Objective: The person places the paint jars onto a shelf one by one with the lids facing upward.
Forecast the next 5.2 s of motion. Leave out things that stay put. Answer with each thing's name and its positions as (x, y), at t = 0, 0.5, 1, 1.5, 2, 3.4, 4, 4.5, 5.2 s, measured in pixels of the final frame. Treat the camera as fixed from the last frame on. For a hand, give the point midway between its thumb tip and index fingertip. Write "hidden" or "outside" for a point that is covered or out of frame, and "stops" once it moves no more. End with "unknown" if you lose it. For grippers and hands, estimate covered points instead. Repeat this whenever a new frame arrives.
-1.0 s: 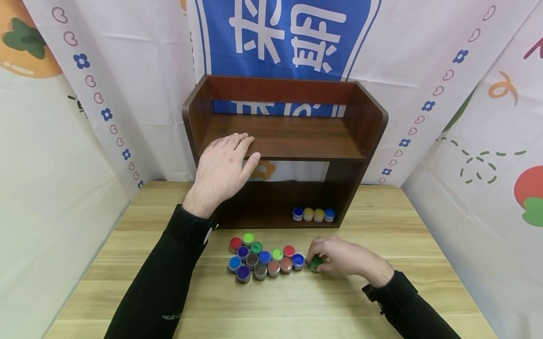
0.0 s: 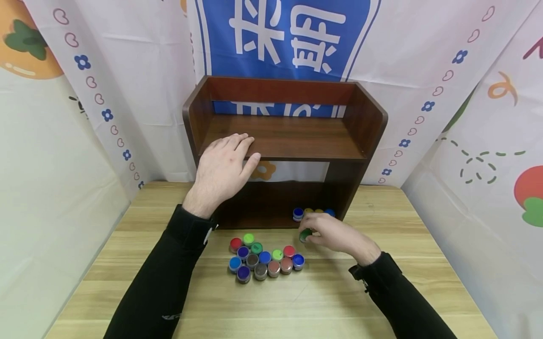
dark green-lidded paint jar: (305, 235) (298, 221) (292, 211) (288, 209) stops
blue-lidded paint jar: (298, 262) (298, 262) (298, 262) (298, 262) (298, 262) (298, 262) (298, 262) (298, 262) (307, 255)
right hand: (294, 237) (288, 222) (281, 212) (278, 209) (277, 211) (283, 233) (287, 258) (289, 264) (297, 257)

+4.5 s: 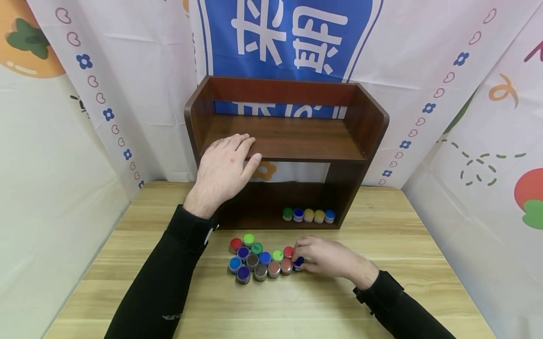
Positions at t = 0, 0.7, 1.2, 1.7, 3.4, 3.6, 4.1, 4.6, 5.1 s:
blue-lidded paint jar: (299, 263) (308, 256) (308, 255) (309, 237) (344, 149) (346, 145) (345, 145) (349, 145) (352, 145)
right hand: (290, 264) (298, 258) (296, 256) (297, 239) (335, 147) (338, 142) (339, 143) (344, 146) (343, 147)

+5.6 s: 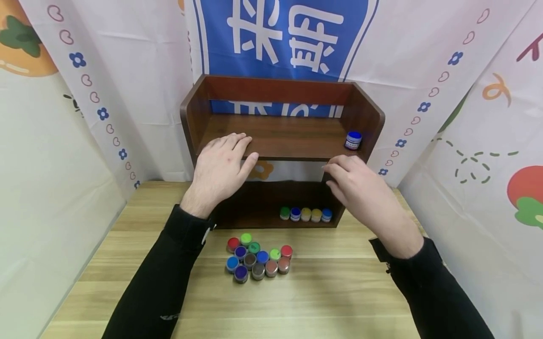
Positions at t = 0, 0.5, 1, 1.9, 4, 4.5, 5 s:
red-lidded paint jar: (287, 252) (287, 252) (287, 252) (286, 250) (295, 250) (296, 251) (298, 238)
right hand: (318, 177) (300, 209) (287, 233) (274, 250) (284, 252) (285, 253) (286, 241)

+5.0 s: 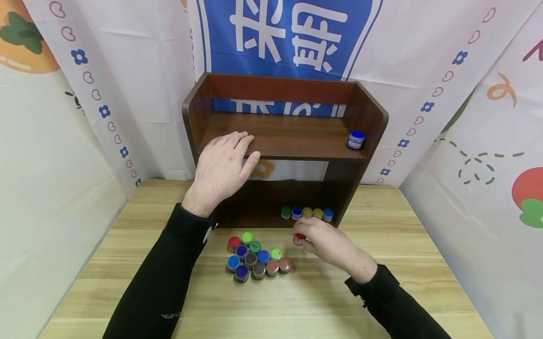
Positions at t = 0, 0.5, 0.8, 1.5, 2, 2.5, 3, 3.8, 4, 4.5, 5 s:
red-lidded paint jar: (300, 238) (304, 220) (308, 212) (319, 180) (328, 152) (335, 140) (338, 141) (336, 139) (336, 139) (340, 135) (340, 135)
right hand: (287, 241) (293, 220) (296, 211) (310, 180) (320, 149) (327, 140) (331, 138) (330, 137) (329, 137) (316, 159) (304, 188)

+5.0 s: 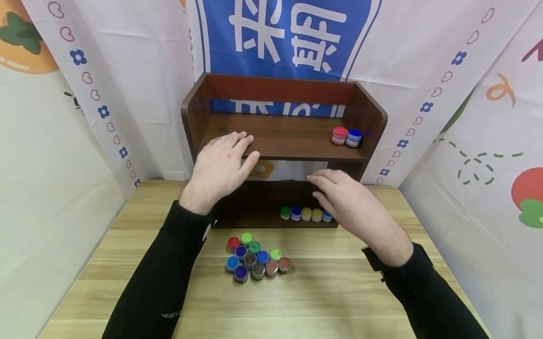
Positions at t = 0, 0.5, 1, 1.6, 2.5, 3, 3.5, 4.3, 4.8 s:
reddish-brown-lidded paint jar: (284, 265) (284, 265) (284, 265) (284, 265) (285, 266) (294, 262) (295, 262) (295, 259) (296, 242)
right hand: (303, 188) (287, 220) (278, 243) (277, 263) (278, 268) (283, 261) (284, 264) (284, 258) (286, 242)

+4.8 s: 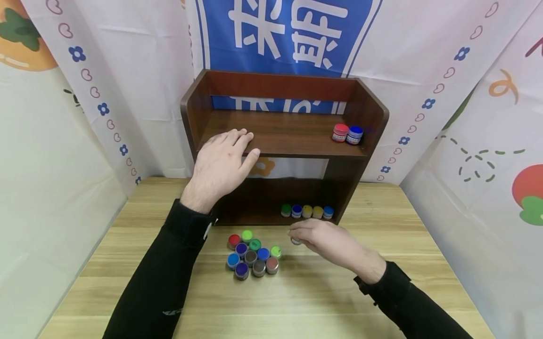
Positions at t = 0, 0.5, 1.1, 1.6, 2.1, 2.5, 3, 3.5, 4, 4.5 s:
reddish-brown-lidded paint jar: (296, 239) (303, 217) (313, 189) (318, 167) (321, 150) (324, 136) (325, 133) stops
right hand: (287, 240) (294, 219) (305, 191) (310, 168) (311, 150) (314, 134) (315, 129) (318, 127) (334, 132) (338, 135)

